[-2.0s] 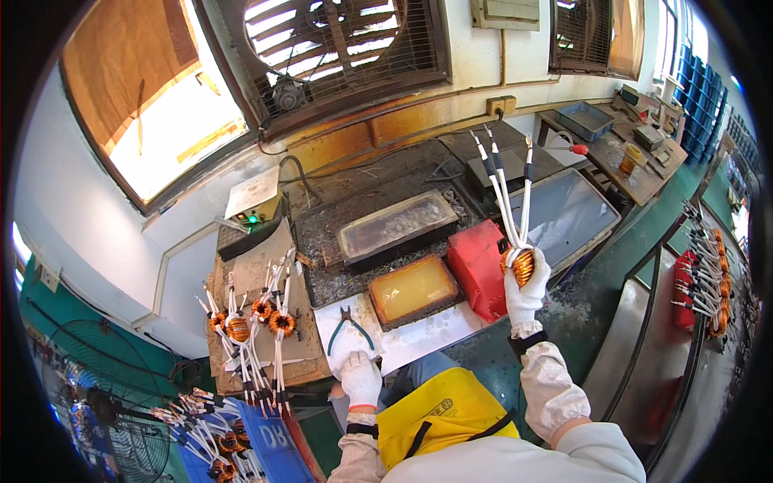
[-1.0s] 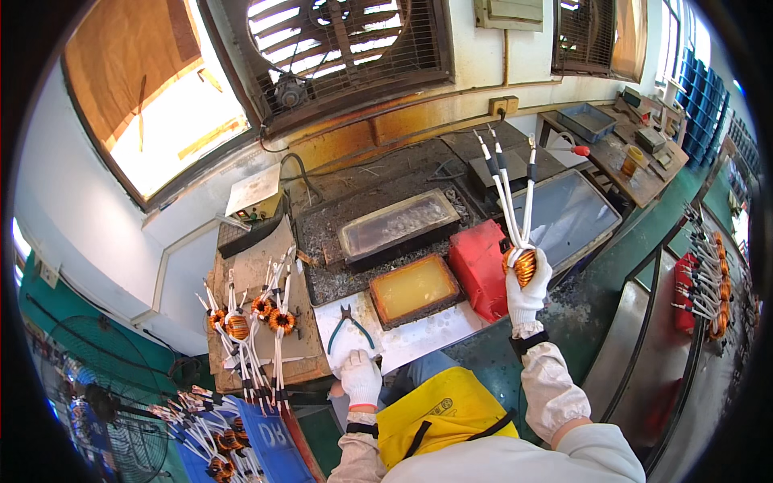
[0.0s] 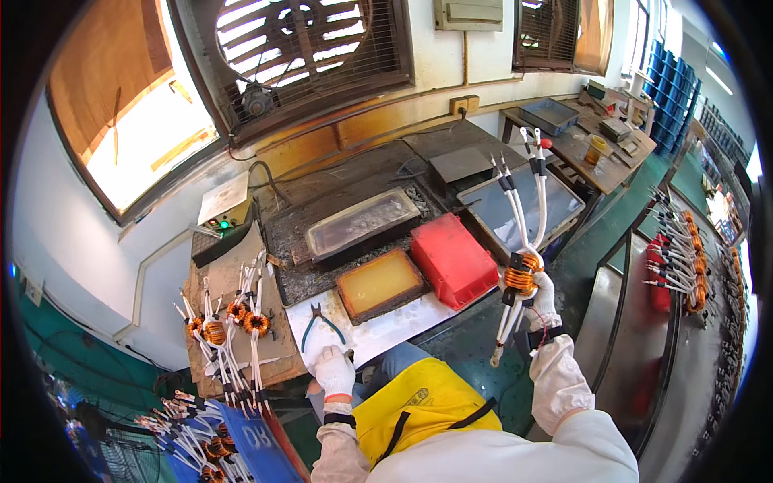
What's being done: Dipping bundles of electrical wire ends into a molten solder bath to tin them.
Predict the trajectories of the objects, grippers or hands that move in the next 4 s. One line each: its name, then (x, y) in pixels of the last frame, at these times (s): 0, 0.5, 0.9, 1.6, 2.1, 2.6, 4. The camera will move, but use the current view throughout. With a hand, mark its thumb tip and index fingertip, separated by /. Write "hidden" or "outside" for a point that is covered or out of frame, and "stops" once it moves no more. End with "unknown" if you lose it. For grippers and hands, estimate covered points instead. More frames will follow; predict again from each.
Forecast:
copper toroidal coil with white leads: (522, 273) (541, 287) (614, 281) (676, 401) (679, 391) (683, 366) (692, 277)
left hand: (345, 356)/(337, 352) (344, 359)/(334, 352) (341, 355)/(332, 349) (332, 352)/(325, 350) (326, 352)/(319, 349) (320, 354)/(315, 351) (307, 352)/(301, 340)
right hand: (533, 275)/(519, 256) (547, 287)/(545, 268) (614, 290)/(621, 265) (672, 400)/(687, 388) (673, 406)/(694, 388) (675, 366)/(695, 364) (687, 275)/(701, 275)

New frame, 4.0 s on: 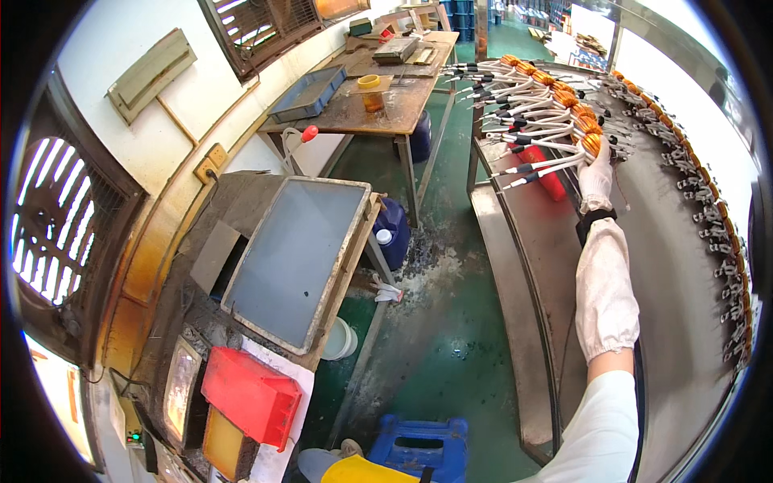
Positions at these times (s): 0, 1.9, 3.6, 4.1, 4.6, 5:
right hand: (582, 150)/(602, 136) (467, 351)/(462, 350) (304, 436)/(303, 444) (305, 431)/(304, 435) (310, 453)/(308, 458) (319, 454)/(318, 462)

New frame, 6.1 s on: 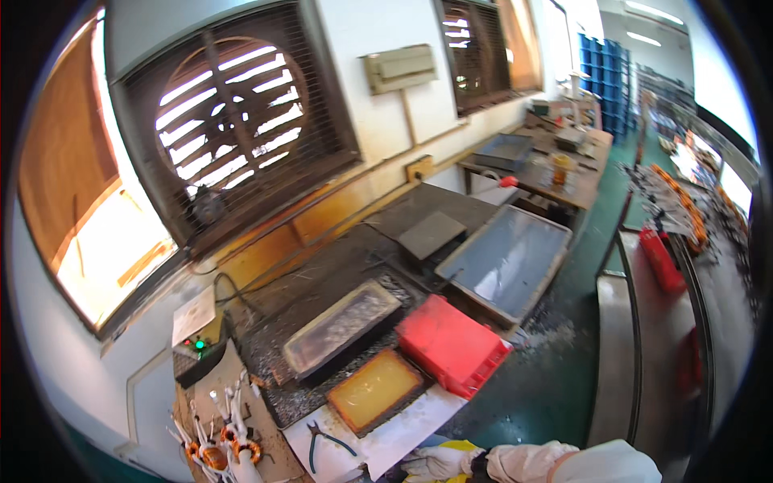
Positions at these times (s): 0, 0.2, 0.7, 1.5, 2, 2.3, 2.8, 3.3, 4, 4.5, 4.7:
copper toroidal coil with white leads: (246, 450) (262, 449) (317, 441) (461, 333) (454, 329) (456, 331) (457, 330) (463, 326) (452, 328) (457, 323) (456, 323)
left hand: (241, 454)/(238, 450) (229, 464)/(235, 465) (322, 447)/(294, 426) (467, 342)/(442, 325) (412, 360)/(402, 339) (436, 411)/(428, 368) (277, 434)/(272, 416) unknown
right hand: (416, 453)/(403, 461) (402, 454)/(389, 461) (415, 467)/(402, 476) (476, 339)/(445, 312) (468, 332)/(441, 316) (465, 338)/(442, 321) (470, 334)/(444, 318) (477, 327)/(447, 313) (464, 333)/(436, 319) (469, 330)/(438, 314) unknown

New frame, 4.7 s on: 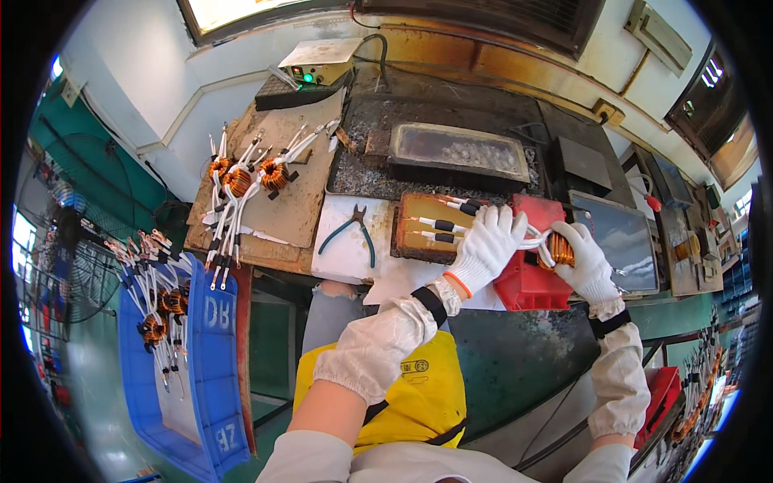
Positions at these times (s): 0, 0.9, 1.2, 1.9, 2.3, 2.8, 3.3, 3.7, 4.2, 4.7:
copper toroidal coil with white leads: (559, 249) (558, 246) (558, 246) (557, 252) (557, 251) (556, 252) (555, 238) (547, 227) (538, 220) (535, 217)
left hand: (510, 238)/(516, 213) (506, 241)/(513, 217) (507, 240)/(514, 216) (494, 249)/(503, 221) (494, 248)/(503, 221) (494, 250)/(503, 223) (514, 236)/(510, 224) (510, 189)/(511, 189) (508, 178)/(510, 177) (503, 179)/(506, 178)

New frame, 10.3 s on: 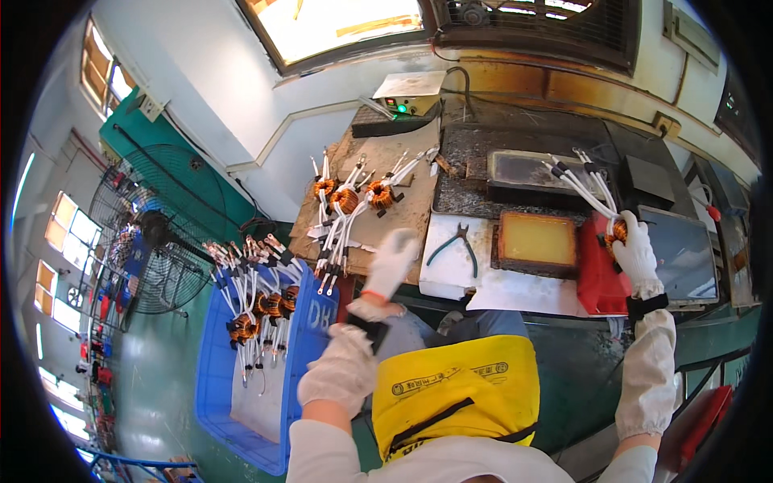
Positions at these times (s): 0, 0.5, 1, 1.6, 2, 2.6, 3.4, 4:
copper toroidal coil with white leads: (617, 232) (615, 233) (635, 266) (634, 264) (635, 265) (639, 268) stops
left hand: (416, 242)/(413, 233) (306, 284)/(293, 262) (303, 287)/(293, 263) (303, 291)/(295, 268) (303, 293)/(295, 266) (305, 291)/(297, 268) (310, 292)/(302, 269) (311, 289)/(302, 267)
right hand: (618, 241)/(621, 213) (614, 246)/(621, 218) (629, 273)/(655, 257) (629, 272)/(652, 258) (630, 272)/(653, 258) (633, 268)/(656, 256) stops

